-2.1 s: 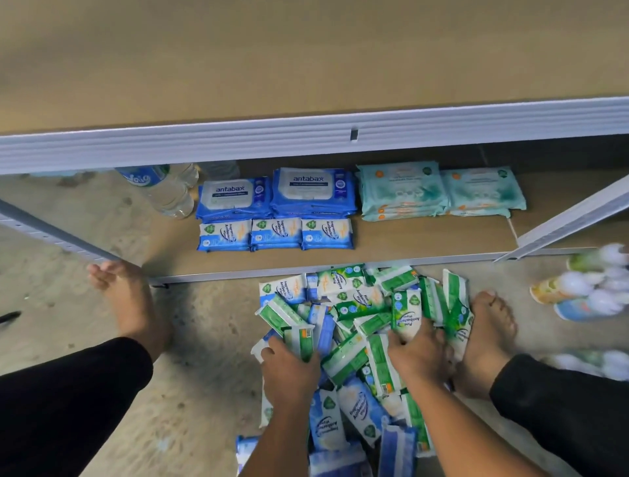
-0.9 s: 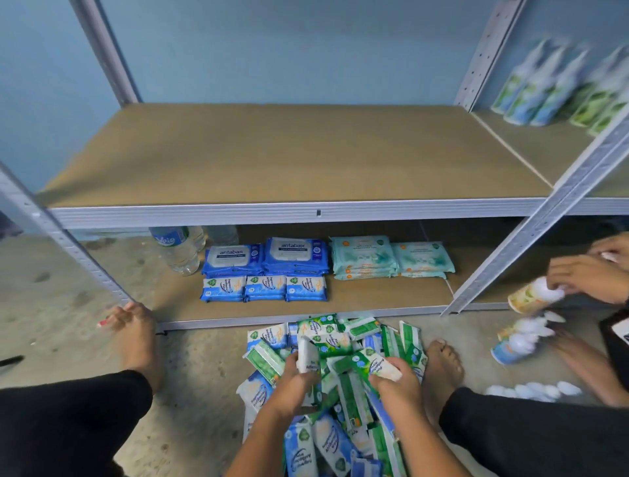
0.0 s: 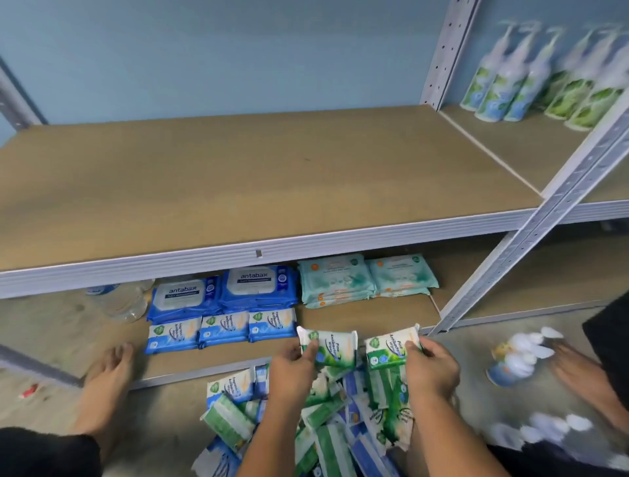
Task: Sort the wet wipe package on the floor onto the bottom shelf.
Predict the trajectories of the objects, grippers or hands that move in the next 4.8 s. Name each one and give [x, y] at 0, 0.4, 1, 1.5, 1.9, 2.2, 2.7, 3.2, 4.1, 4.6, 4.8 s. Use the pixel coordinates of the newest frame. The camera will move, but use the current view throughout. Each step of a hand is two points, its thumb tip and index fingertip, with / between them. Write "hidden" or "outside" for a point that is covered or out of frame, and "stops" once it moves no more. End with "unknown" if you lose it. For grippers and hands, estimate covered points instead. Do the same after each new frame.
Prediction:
small green wet wipe pack: [328, 347] [335, 311] [335, 308] [337, 310] stops
small green wet wipe pack: [392, 346] [389, 313] [374, 308] stops
small green wet wipe pack: [316, 389] [316, 389] [316, 389] [316, 389] [316, 389] [316, 389] [316, 389] [313, 388] [340, 385] [359, 360] [365, 343]
small green wet wipe pack: [381, 386] [381, 386] [381, 386] [381, 386] [381, 386] [381, 386] [381, 386] [375, 377] [412, 397] [422, 366] [419, 336]
left hand: [319, 335]/[309, 342] [332, 307]/[318, 312] [329, 306]/[321, 321] [327, 309]/[314, 322] [327, 311]/[309, 319] [313, 332]/[310, 329] [306, 401]/[300, 366] [308, 411]/[301, 375] [337, 409]/[333, 382] [356, 367]/[334, 351] [363, 344]/[342, 337]
right hand: [409, 342]/[415, 337] [401, 312]/[408, 311] [378, 311]/[387, 307] [376, 308]/[388, 308] [376, 308]/[394, 305] [383, 324]/[393, 322] [375, 388]/[380, 381] [360, 389]/[374, 390] [405, 392]/[400, 404] [420, 369]/[432, 362] [417, 340]/[432, 335]

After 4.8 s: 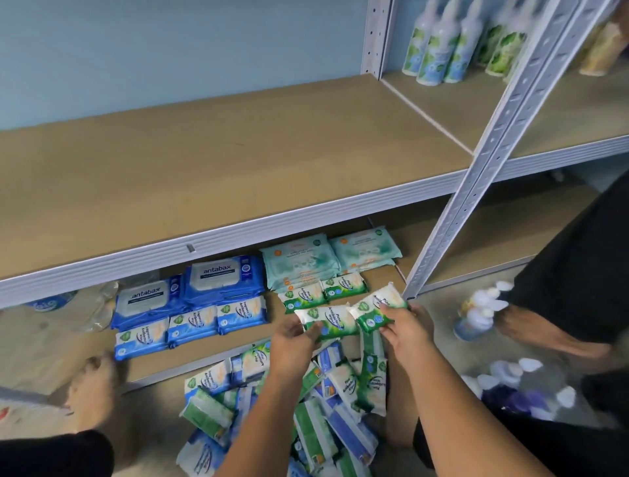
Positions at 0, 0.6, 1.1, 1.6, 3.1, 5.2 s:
small green wet wipe pack: [326, 321] [339, 283] stops
small green wet wipe pack: [377, 307] [382, 267] [382, 270] stops
small green wet wipe pack: hidden hidden hidden hidden [301, 378] [292, 302]
small green wet wipe pack: [346, 386] [346, 386] [346, 386] [346, 386] [340, 374] [381, 289]
left hand: [322, 322]/[303, 318] [334, 283]/[318, 286] [340, 284]/[327, 286] [338, 284]/[323, 284] [306, 390]/[285, 363] [282, 304]/[268, 309]
right hand: [376, 311]/[390, 304] [384, 272]/[395, 265] [378, 273]/[398, 278] [380, 272]/[405, 266] [331, 391]/[350, 382] [382, 289]/[394, 292]

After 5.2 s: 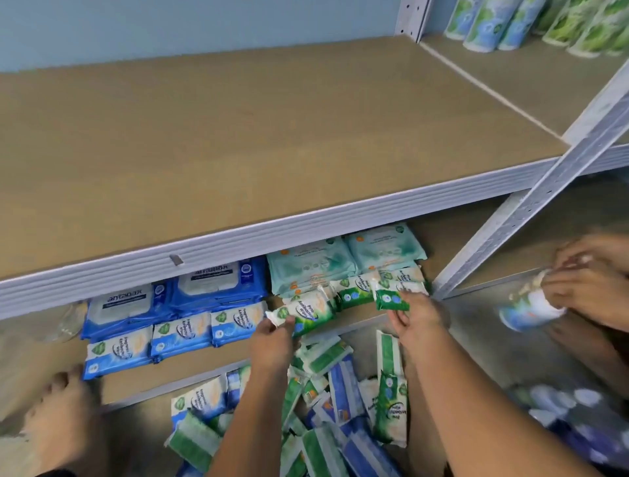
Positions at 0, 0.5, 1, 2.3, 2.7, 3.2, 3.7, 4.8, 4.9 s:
small green wet wipe pack: [398, 293] [407, 278] [409, 277] [403, 278] stops
left hand: [292, 316]/[272, 319] [299, 298]/[290, 307] [300, 301]/[285, 310] [233, 453]/[231, 455] outside outside outside outside outside
right hand: [401, 294]/[412, 297] [410, 281]/[432, 273] [410, 276]/[432, 270] [339, 376]/[340, 378] outside outside outside outside/[313, 452] outside/[313, 453]

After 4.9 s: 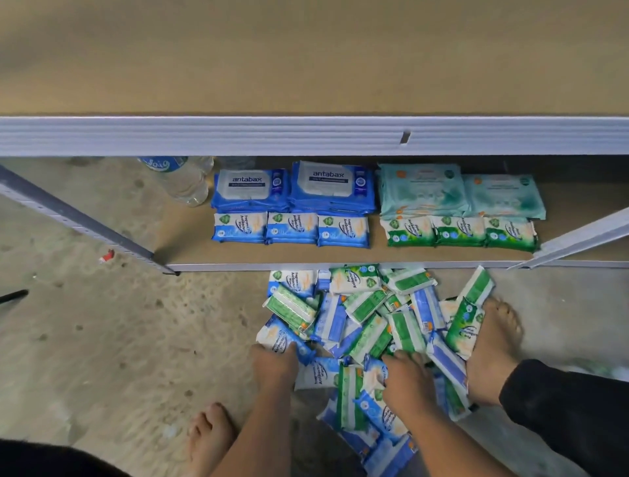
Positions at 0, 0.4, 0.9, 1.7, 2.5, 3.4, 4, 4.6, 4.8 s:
small blue wet wipe pack: [283, 338] [279, 350] [269, 366] [189, 312] [200, 304] stops
small blue wet wipe pack: [374, 375] [379, 383] [341, 398] [243, 311] [229, 299] [236, 304] stops
left hand: [294, 347]/[272, 350] [291, 363]/[278, 353] [268, 389]/[247, 340] [182, 321]/[184, 286] [181, 311]/[187, 278] [281, 375]/[285, 361] [314, 391]/[309, 343] [325, 390]/[321, 351] [309, 388]/[320, 355]
right hand: [386, 380]/[386, 352] [390, 382]/[384, 369] [350, 363]/[359, 318] [257, 308]/[259, 285] [241, 295]/[247, 276] [405, 374]/[405, 365] [407, 403]/[436, 383] [411, 399]/[430, 385] [413, 395]/[423, 381]

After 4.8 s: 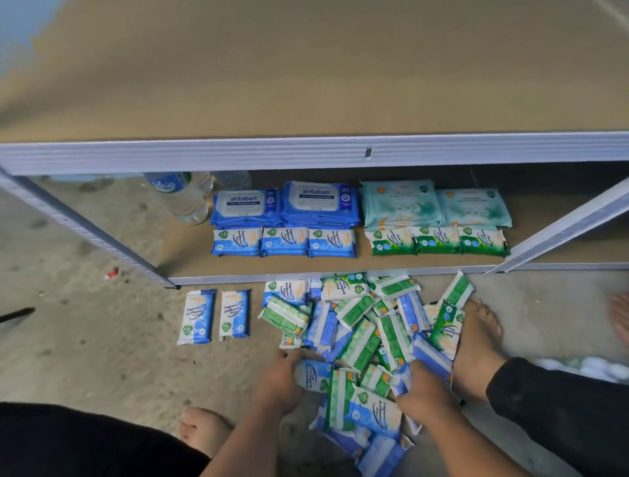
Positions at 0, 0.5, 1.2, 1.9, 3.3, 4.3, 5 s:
small blue wet wipe pack: [313, 376] [293, 359] [259, 355] [191, 336] [199, 315] stops
small blue wet wipe pack: [402, 383] [359, 394] [337, 366] [277, 333] [227, 313] stops
left hand: [304, 389]/[313, 356] [279, 382]/[274, 327] [254, 359]/[235, 320] [187, 337]/[176, 309] [191, 314]/[179, 289] [254, 314]/[258, 295] [282, 302]/[290, 277]
right hand: [401, 391]/[410, 378] [350, 395]/[351, 374] [337, 395]/[335, 340] [285, 303]/[287, 297] [230, 301]/[234, 293] [337, 327]/[335, 325] [313, 321]/[335, 329]

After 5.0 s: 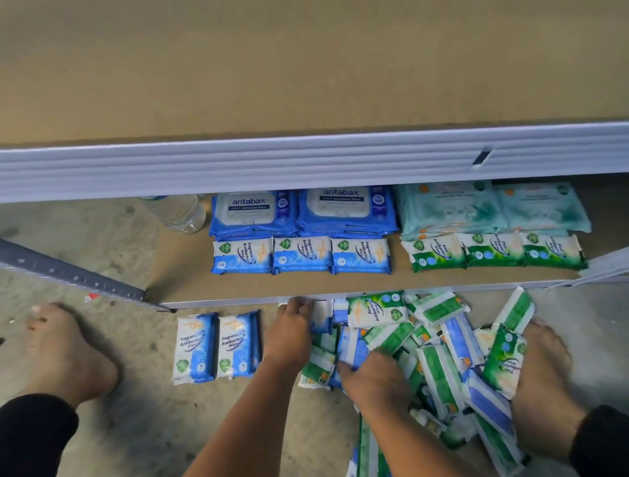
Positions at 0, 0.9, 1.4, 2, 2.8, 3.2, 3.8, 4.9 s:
small blue wet wipe pack: [313, 315] [316, 319] [282, 442] outside [185, 419] [187, 417] [186, 405] [189, 422]
small blue wet wipe pack: [351, 354] [367, 373] [399, 446] [305, 461] [242, 414] stops
left hand: [301, 331]/[309, 298] [322, 342]/[300, 311] [310, 453]/[271, 420] outside/[182, 441] [176, 427]/[175, 388] [177, 428]/[171, 395] [189, 422]/[181, 414] [375, 406]/[360, 362]
right hand: [340, 358]/[368, 366] [378, 378]/[384, 402] [426, 469]/outside outside/[304, 417] [247, 422]/[243, 391] [247, 417]/[242, 397] [267, 411]/[266, 394] [485, 427]/[486, 387]

